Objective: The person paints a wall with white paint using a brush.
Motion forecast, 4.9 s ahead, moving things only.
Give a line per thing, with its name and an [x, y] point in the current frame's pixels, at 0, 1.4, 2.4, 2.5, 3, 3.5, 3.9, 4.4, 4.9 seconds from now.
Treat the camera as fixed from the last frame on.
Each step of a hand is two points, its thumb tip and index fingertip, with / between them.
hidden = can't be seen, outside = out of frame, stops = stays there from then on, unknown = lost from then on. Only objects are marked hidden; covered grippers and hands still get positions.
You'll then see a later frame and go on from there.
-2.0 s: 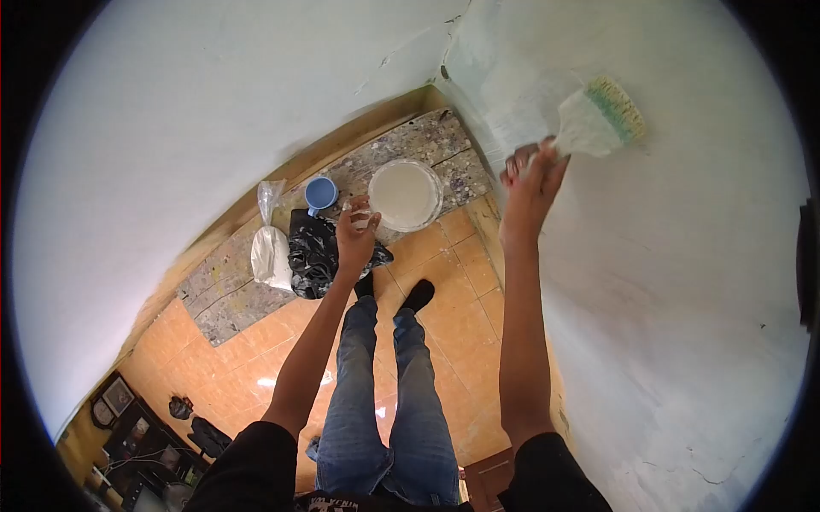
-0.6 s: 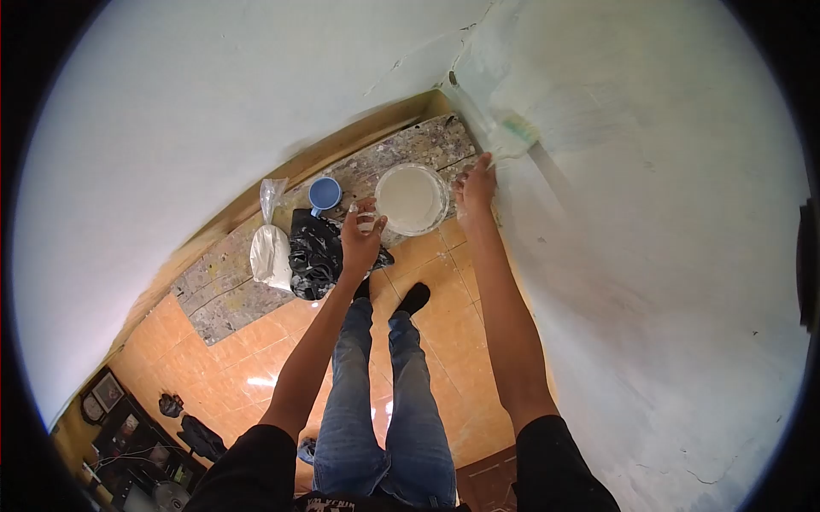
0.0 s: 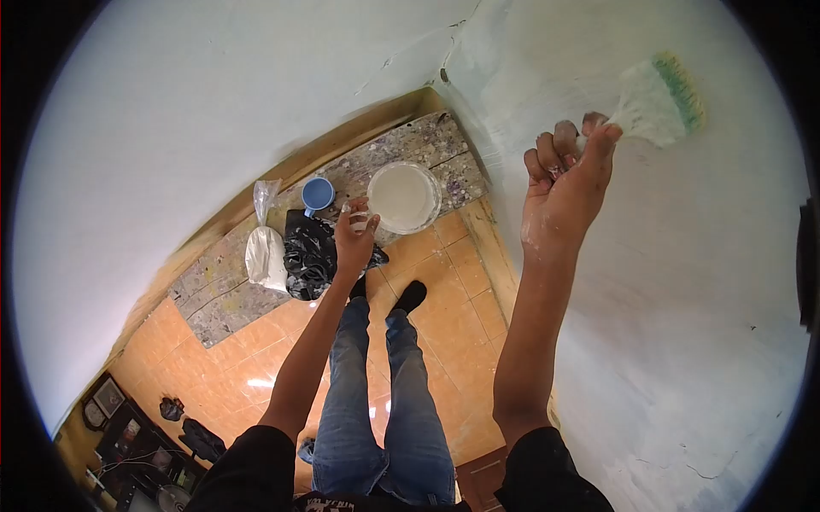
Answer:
wide paintbrush with white handle and green-yellow bristles: [646, 109] [523, 139] [524, 134] [489, 161] [663, 143] [484, 187] [623, 126] [487, 168] [645, 98]
right hand: [614, 121]/[580, 125] [500, 154]/[489, 165] [506, 154]/[493, 164] [486, 173]/[471, 183] [631, 159]/[589, 155] [482, 189]/[468, 194] [613, 156]/[576, 157] [481, 179]/[466, 187] [626, 129]/[591, 135]

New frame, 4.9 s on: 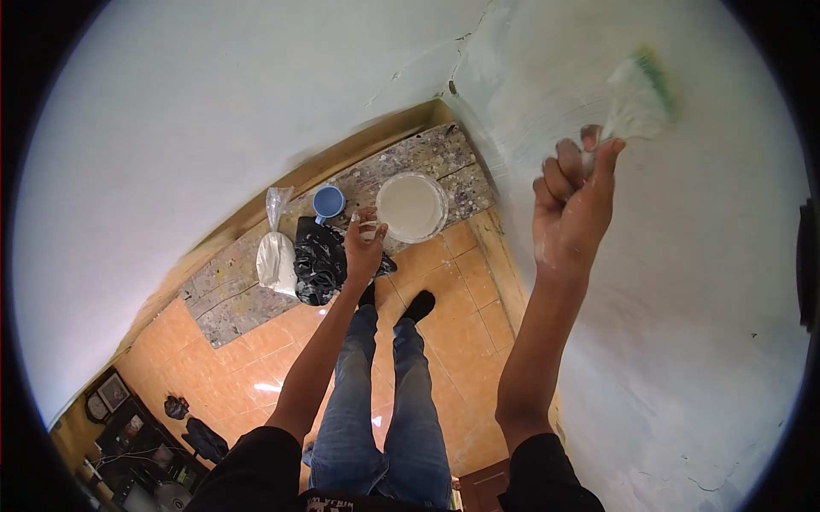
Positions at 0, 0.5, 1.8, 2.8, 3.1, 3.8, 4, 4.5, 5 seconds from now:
wide paintbrush with white handle and green-yellow bristles: [634, 106] [492, 193] [600, 141] [528, 139] [444, 200] [416, 202] stops
right hand: [617, 137]/[582, 145] [487, 198]/[477, 207] [583, 174]/[555, 181] [518, 169]/[497, 181] [460, 226]/[462, 240] [422, 208]/[429, 193] stops

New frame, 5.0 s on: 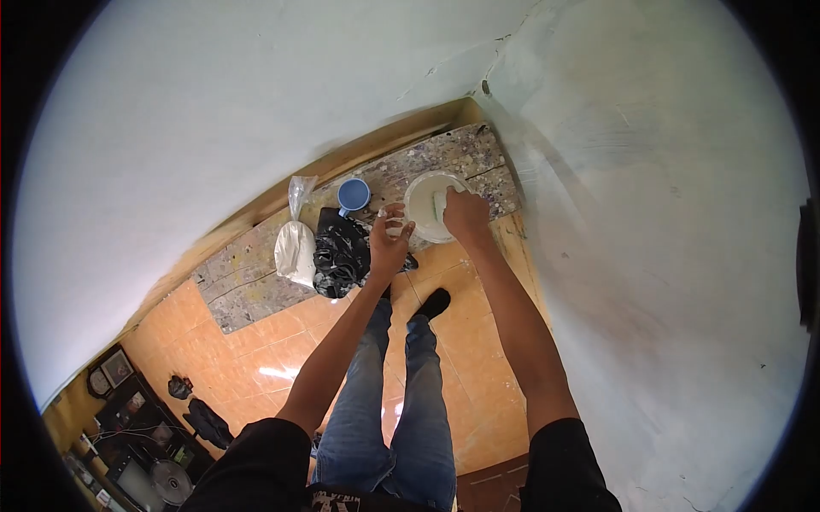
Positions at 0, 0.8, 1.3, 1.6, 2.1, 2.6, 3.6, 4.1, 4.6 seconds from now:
wide paintbrush with white handle and green-yellow bristles: [442, 202] [448, 207] [444, 211] [451, 214] [505, 307] outside hidden hidden hidden
left hand: [413, 226]/[402, 208] [413, 227]/[402, 209] [410, 227]/[402, 211] [411, 228]/[403, 211] [395, 254]/[387, 241] [450, 352]/[450, 338] unknown
right hand: [451, 206]/[455, 198] [458, 215]/[464, 198] [454, 220]/[458, 199] [462, 223]/[475, 210] [507, 350]/[497, 362] outside unknown

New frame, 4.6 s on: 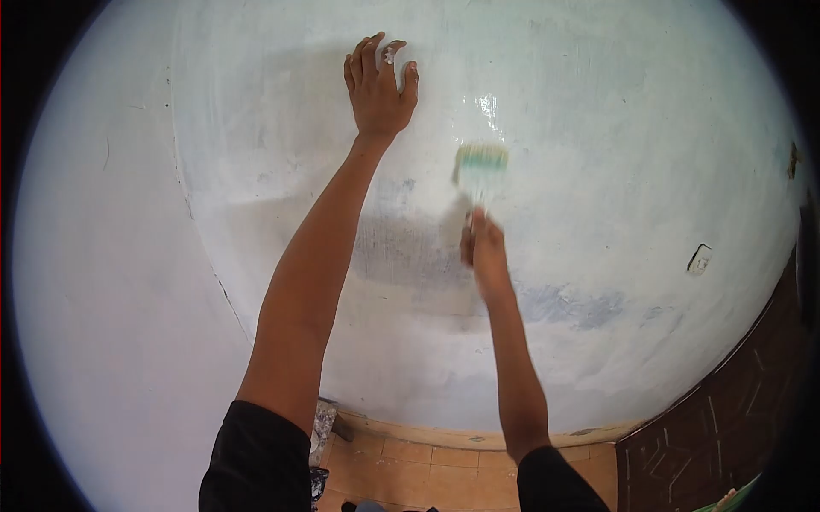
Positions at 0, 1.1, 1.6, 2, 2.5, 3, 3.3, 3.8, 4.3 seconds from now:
wide paintbrush with white handle and green-yellow bristles: [480, 179] [479, 177] [487, 90] [498, 36] [505, 168] [511, 181] [541, 79] [533, 180] [529, 163]
left hand: [410, 65]/[401, 45] [410, 66]/[407, 42] [412, 67]/[408, 42] [415, 69]/[414, 43] stops
right hand: [479, 207]/[467, 228] [483, 199]/[468, 224] [493, 114]/[474, 136] [512, 56]/[498, 83] [513, 190]/[500, 219] [513, 206]/[497, 231] [545, 104]/[533, 133] [539, 205]/[528, 240] [531, 185]/[516, 213]

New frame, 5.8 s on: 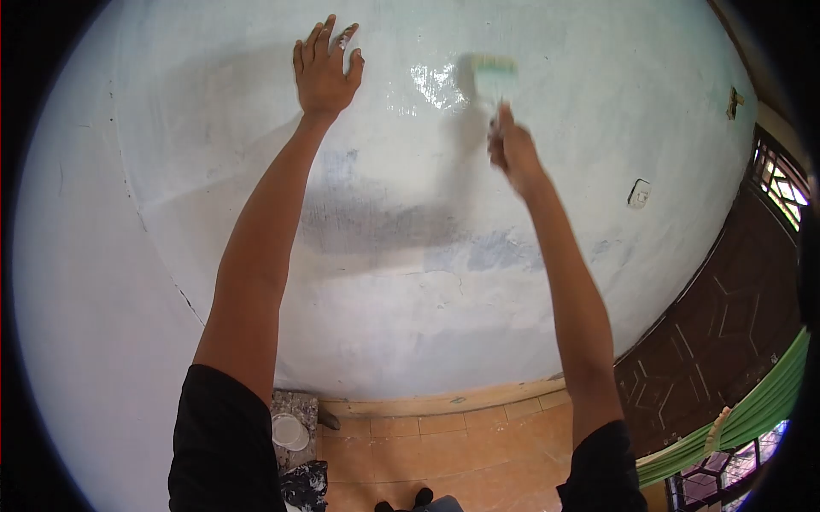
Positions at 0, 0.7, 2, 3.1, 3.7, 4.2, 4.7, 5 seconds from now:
wide paintbrush with white handle and green-yellow bristles: [496, 83] [483, 64] [456, 213] hidden hidden [454, 176] [453, 177] [447, 240]
right hand: [505, 105]/[494, 133] [488, 87]/[476, 109] [463, 231]/[459, 256] unknown

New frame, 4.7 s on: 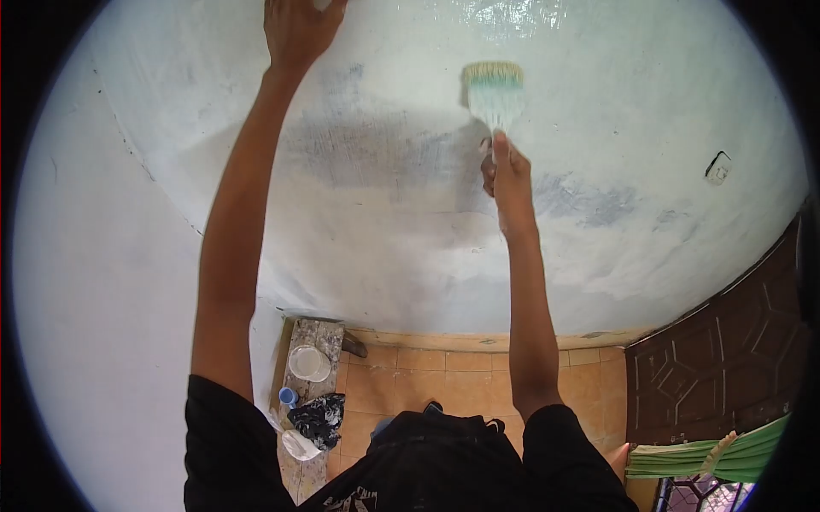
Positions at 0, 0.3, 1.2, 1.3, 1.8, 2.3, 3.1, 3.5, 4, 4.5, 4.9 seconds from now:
wide paintbrush with white handle and green-yellow bristles: [495, 100] [484, 181] [443, 113] [434, 169] [437, 143] [432, 111] [468, 194] [433, 206] [441, 192] [434, 180] [441, 165]
left hand: outside [360, 161]/[353, 141] [376, 257]/[376, 239] [372, 257]/[373, 239] [366, 246]/[367, 232] [378, 259]/[380, 246] [390, 257]/[391, 246] [398, 254]/[398, 243] [401, 253]/[401, 241] [400, 257]/[402, 245] [399, 268]/[400, 257]
right hand: [499, 142]/[484, 165] [484, 207]/[466, 226] [440, 147]/[432, 173] [434, 189]/[427, 215] [435, 167]/[425, 194] [430, 148]/[418, 173] [465, 214]/[452, 235] [434, 221]/[429, 244] [441, 210]/[437, 237] [433, 201]/[429, 226] [443, 189]/[438, 219]

